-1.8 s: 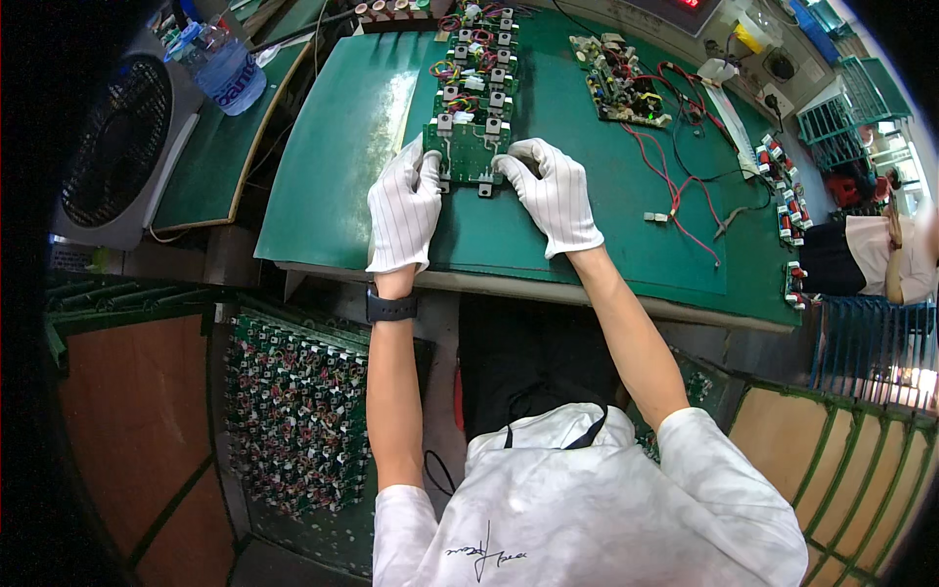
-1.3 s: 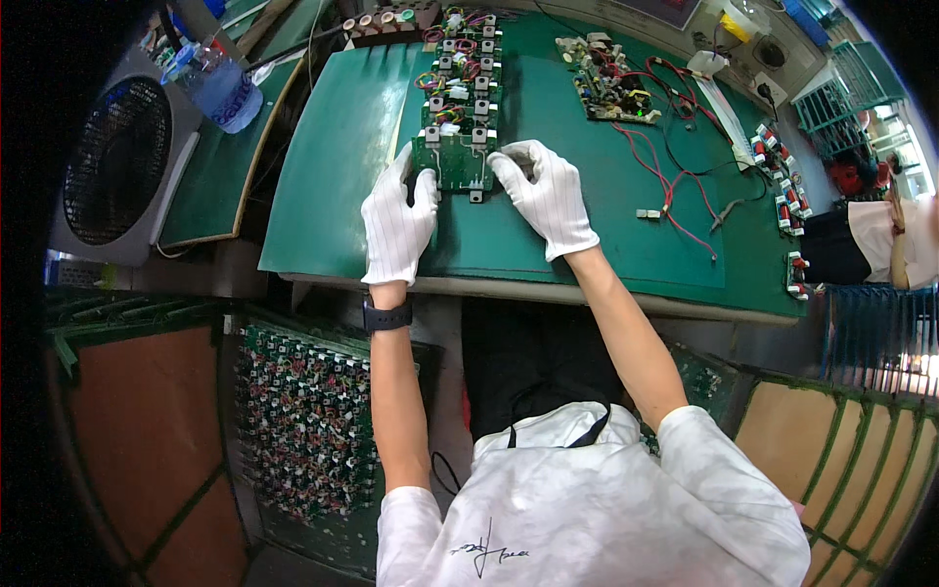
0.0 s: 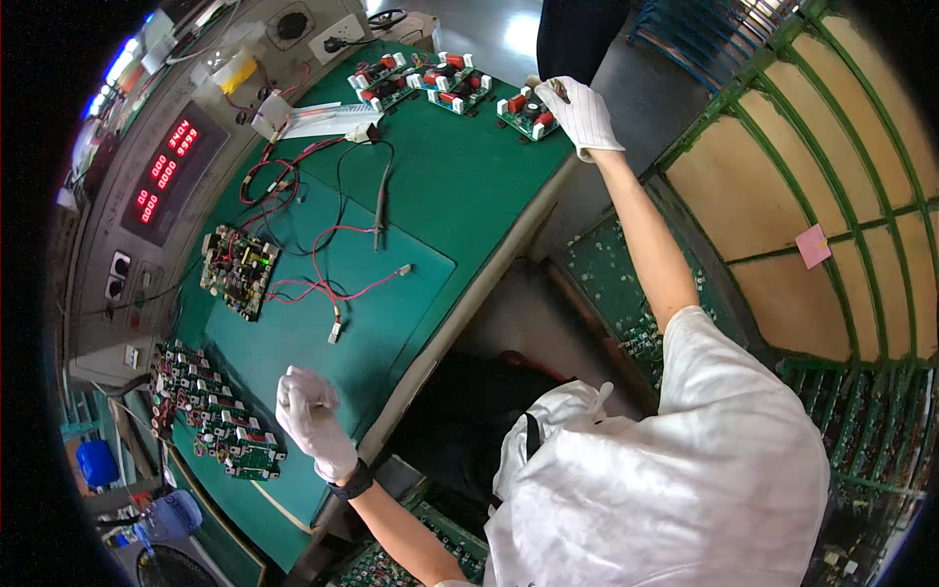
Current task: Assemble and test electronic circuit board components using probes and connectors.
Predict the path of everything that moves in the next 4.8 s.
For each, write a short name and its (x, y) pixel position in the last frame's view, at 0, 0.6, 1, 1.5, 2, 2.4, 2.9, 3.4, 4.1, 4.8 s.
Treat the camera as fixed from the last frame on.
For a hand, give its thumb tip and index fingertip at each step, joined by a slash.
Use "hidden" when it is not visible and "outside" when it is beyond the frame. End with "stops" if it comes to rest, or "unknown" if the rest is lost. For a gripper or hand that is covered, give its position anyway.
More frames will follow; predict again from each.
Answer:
green circuit board with red capacitors: (528, 113) (342, 298) (280, 423) (300, 372) (291, 382) (294, 370) (289, 371) (291, 370) (289, 378) (289, 378)
white connector with red wires: (335, 332) (335, 332) (341, 317) (348, 301) (312, 315) (303, 329) (307, 341) (299, 351) (274, 358) (274, 358)
red test lead with clip: (405, 270) (405, 270) (405, 270) (405, 270) (405, 270) (405, 270) (405, 270) (405, 270) (405, 270) (397, 246)
left hand: (291, 384)/(309, 393) (326, 340)/(357, 290) (276, 402)/(271, 368) (264, 362)/(275, 347) (315, 374)/(290, 362) (315, 359)/(294, 350) (327, 362)/(305, 344) (326, 359)/(307, 343) (326, 387)/(290, 374) (410, 232)/(409, 232)
right hand: (536, 87)/(553, 84) (363, 241)/(359, 220) (326, 420)/(291, 387) (350, 302)/(344, 295) (328, 311)/(315, 302) (314, 322)/(305, 309) (320, 321)/(316, 309) (309, 329)/(311, 315) (304, 254)/(292, 235) (378, 185)/(401, 185)

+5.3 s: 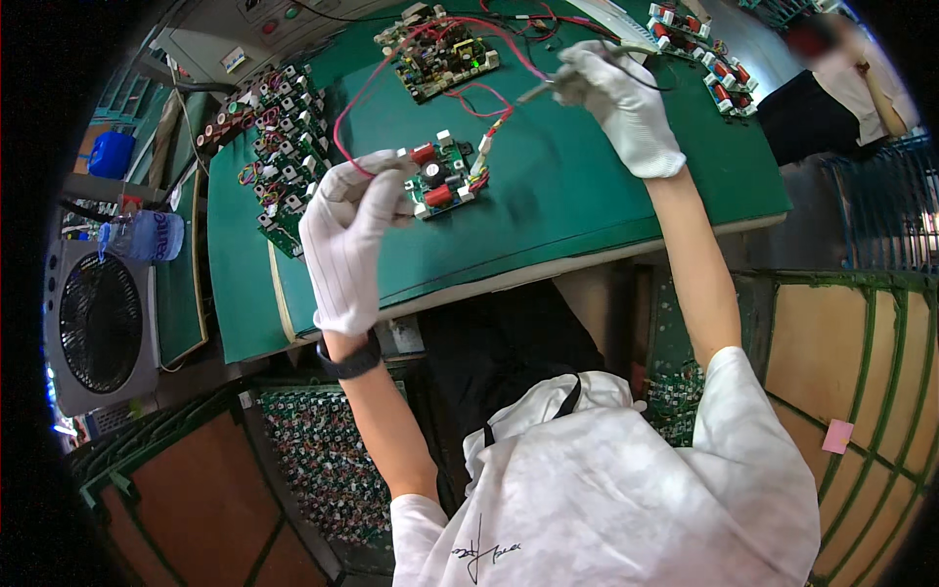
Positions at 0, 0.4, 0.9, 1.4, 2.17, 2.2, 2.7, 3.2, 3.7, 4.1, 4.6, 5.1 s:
red test lead with clip: (384, 176) (391, 182) (389, 170) (420, 186) (399, 190) (412, 184) (410, 182) (406, 181) (417, 190) (402, 181) stops
gray test probe with black cable: (546, 87) (491, 119) (483, 114) (498, 148) (483, 147) (489, 141) (503, 129) (427, 134) (438, 154) (427, 137) (425, 158) (415, 158)
left hand: (398, 169)/(399, 154) (401, 180)/(397, 170) (396, 174)/(395, 165) (428, 191)/(416, 193) (402, 191)/(395, 191) (410, 190)/(403, 187) (420, 184)/(413, 183) (406, 187)/(399, 183) (424, 193)/(418, 194) (402, 190)/(397, 187) stops
right hand: (584, 61)/(566, 63) (491, 113)/(486, 110) (486, 112)/(482, 109) (504, 134)/(500, 133) (482, 141)/(479, 145) (489, 142)/(487, 145) (507, 120)/(511, 123) (420, 137)/(429, 125) (443, 155)/(451, 146) (425, 153)/(425, 146) (427, 178)/(431, 166) (425, 181)/(424, 168)

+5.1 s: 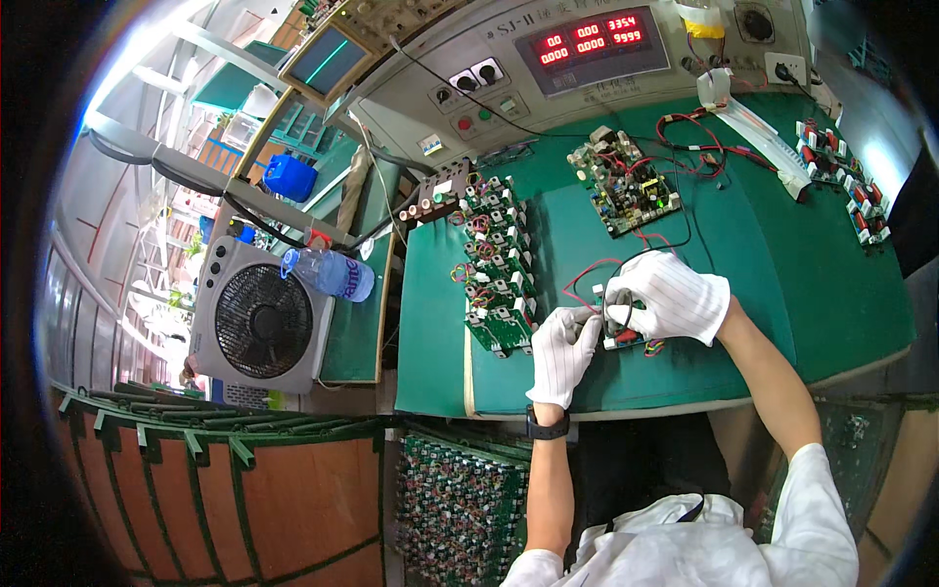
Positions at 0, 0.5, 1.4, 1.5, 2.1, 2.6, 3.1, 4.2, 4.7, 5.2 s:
green circuit board with red capacitors: (622, 323) (622, 323) (622, 323) (622, 323) (622, 323) (622, 323) (617, 310) (518, 378) (499, 356) (502, 355)
white connector with red wires: (673, 311) (673, 311) (673, 311) (673, 311) (673, 311) (673, 311) (664, 311) (698, 307) stops
red test lead with clip: (597, 310) (597, 310) (597, 310) (600, 309) (785, 297) (773, 332) stops
gray test probe with black cable: (610, 298) (610, 303) (608, 303) (612, 301) (780, 255) (786, 261) stops
left hand: (597, 319)/(590, 315) (598, 319)/(590, 316) (598, 320)/(591, 315) (598, 319)/(593, 318) (787, 305)/(775, 305) (654, 370)/(648, 350) (664, 325)/(660, 315) (535, 370)/(503, 355) (505, 348)/(484, 345) (531, 352)/(472, 341)
right hand: (616, 318)/(616, 304) (613, 319)/(614, 307) (611, 316)/(621, 306) (613, 315)/(622, 305) (786, 228)/(775, 241) (822, 313)/(821, 310) (687, 301)/(673, 295) (482, 361)/(487, 336) (455, 329)/(463, 315) (434, 310)/(447, 292)

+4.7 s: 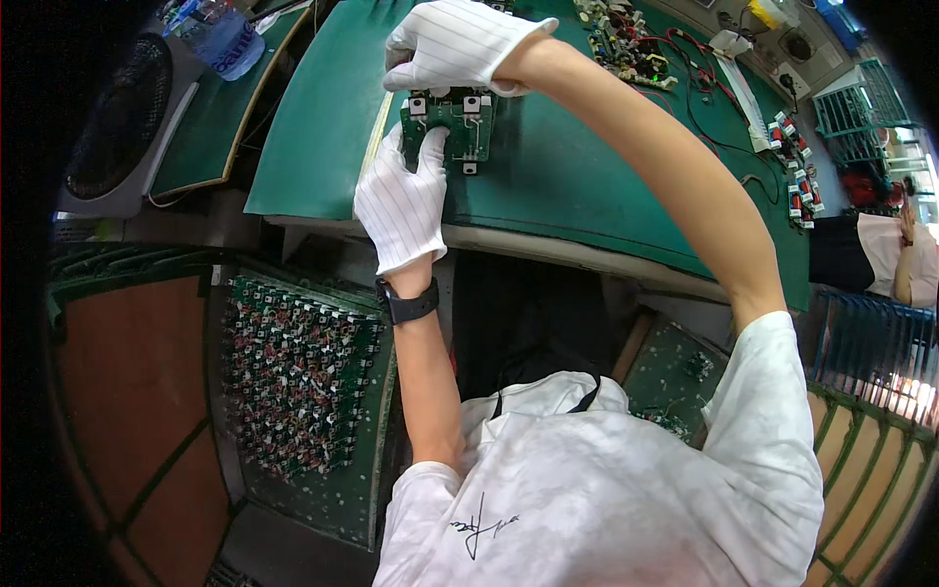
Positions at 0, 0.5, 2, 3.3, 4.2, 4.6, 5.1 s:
green circuit board with red capacitors: (448, 129) (452, 130) (490, 131) stops
green circuit board with red capacitors: (801, 173) (801, 173) (821, 193) (602, 157) (621, 161) stops
white connector with red wires: (671, 173) (671, 173) (671, 173) (661, 175) (637, 163) (624, 159) (614, 151)
left hand: (445, 130)/(407, 125) (475, 144)/(395, 113) (560, 242)/(539, 193) (559, 184)/(545, 164) (608, 158)/(614, 154) (607, 162)/(621, 153) (609, 154)/(625, 146)
right hand: (395, 82)/(402, 75) (400, 33)/(417, 28) (802, 187)/(846, 203) (669, 181)/(672, 164) (650, 170)/(647, 155) (645, 169)/(645, 154) (637, 157)/(634, 146)

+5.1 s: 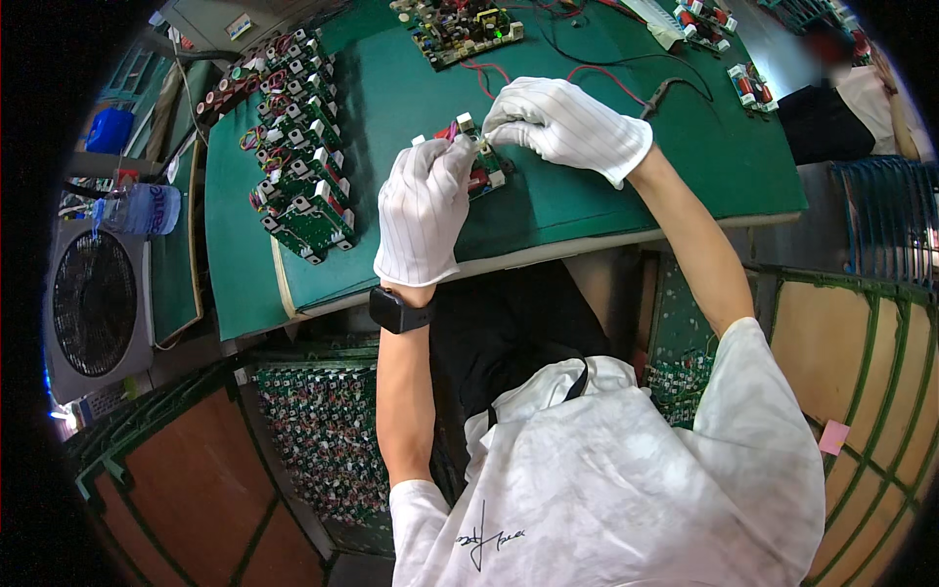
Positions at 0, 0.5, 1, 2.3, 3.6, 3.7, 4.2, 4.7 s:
red test lead with clip: (644, 161) (644, 161) (669, 156) (413, 156) (446, 179) (435, 181) (421, 168) (419, 167)
gray test probe with black cable: (656, 97) (656, 97) (649, 90) (515, 86) (542, 132) (526, 125) (475, 60) (411, 93)
left hand: (465, 155)/(466, 143) (575, 221)/(552, 184) (673, 160)/(671, 167) (415, 171)/(408, 165) (442, 189)/(436, 187) (446, 190)/(438, 185) (423, 176)/(415, 175) (419, 172)/(413, 177)
right hand: (497, 140)/(494, 127) (685, 87)/(685, 111) (647, 69)/(648, 92) (498, 95)/(498, 94) (523, 129)/(522, 130) (525, 132)/(523, 133) (462, 54)/(457, 63) (405, 119)/(418, 105)

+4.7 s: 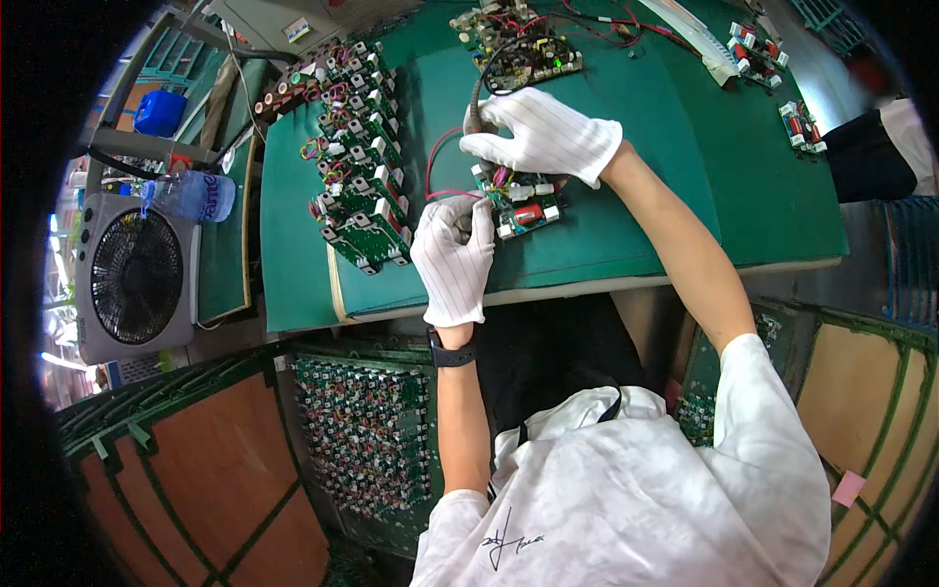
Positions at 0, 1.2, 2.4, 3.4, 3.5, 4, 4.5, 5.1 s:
green circuit board with red capacitors: (519, 198) (519, 198) (519, 198) (519, 180) (512, 172) (515, 193) (514, 188) (523, 195)
red test lead with clip: (481, 197) (484, 206) (483, 200) (488, 212) (485, 204) (500, 211) (496, 202) (503, 208)
gray test probe with black cable: (475, 122) (521, 181) (524, 183) (567, 229) (555, 219) (551, 230) (543, 222) (540, 226)
left hand: (481, 202)/(475, 206) (481, 217)/(477, 216) (483, 209)/(479, 211) (486, 220)/(482, 211) (480, 216)/(476, 207) (499, 223)/(495, 213) (496, 214)/(493, 204) (501, 220)/(496, 211)
right hand: (470, 149)/(482, 134) (503, 218)/(513, 200) (513, 213)/(515, 199) (532, 229)/(533, 224) (522, 222)/(520, 216) (533, 234)/(536, 226) (526, 228)/(530, 220) (522, 232)/(524, 214)

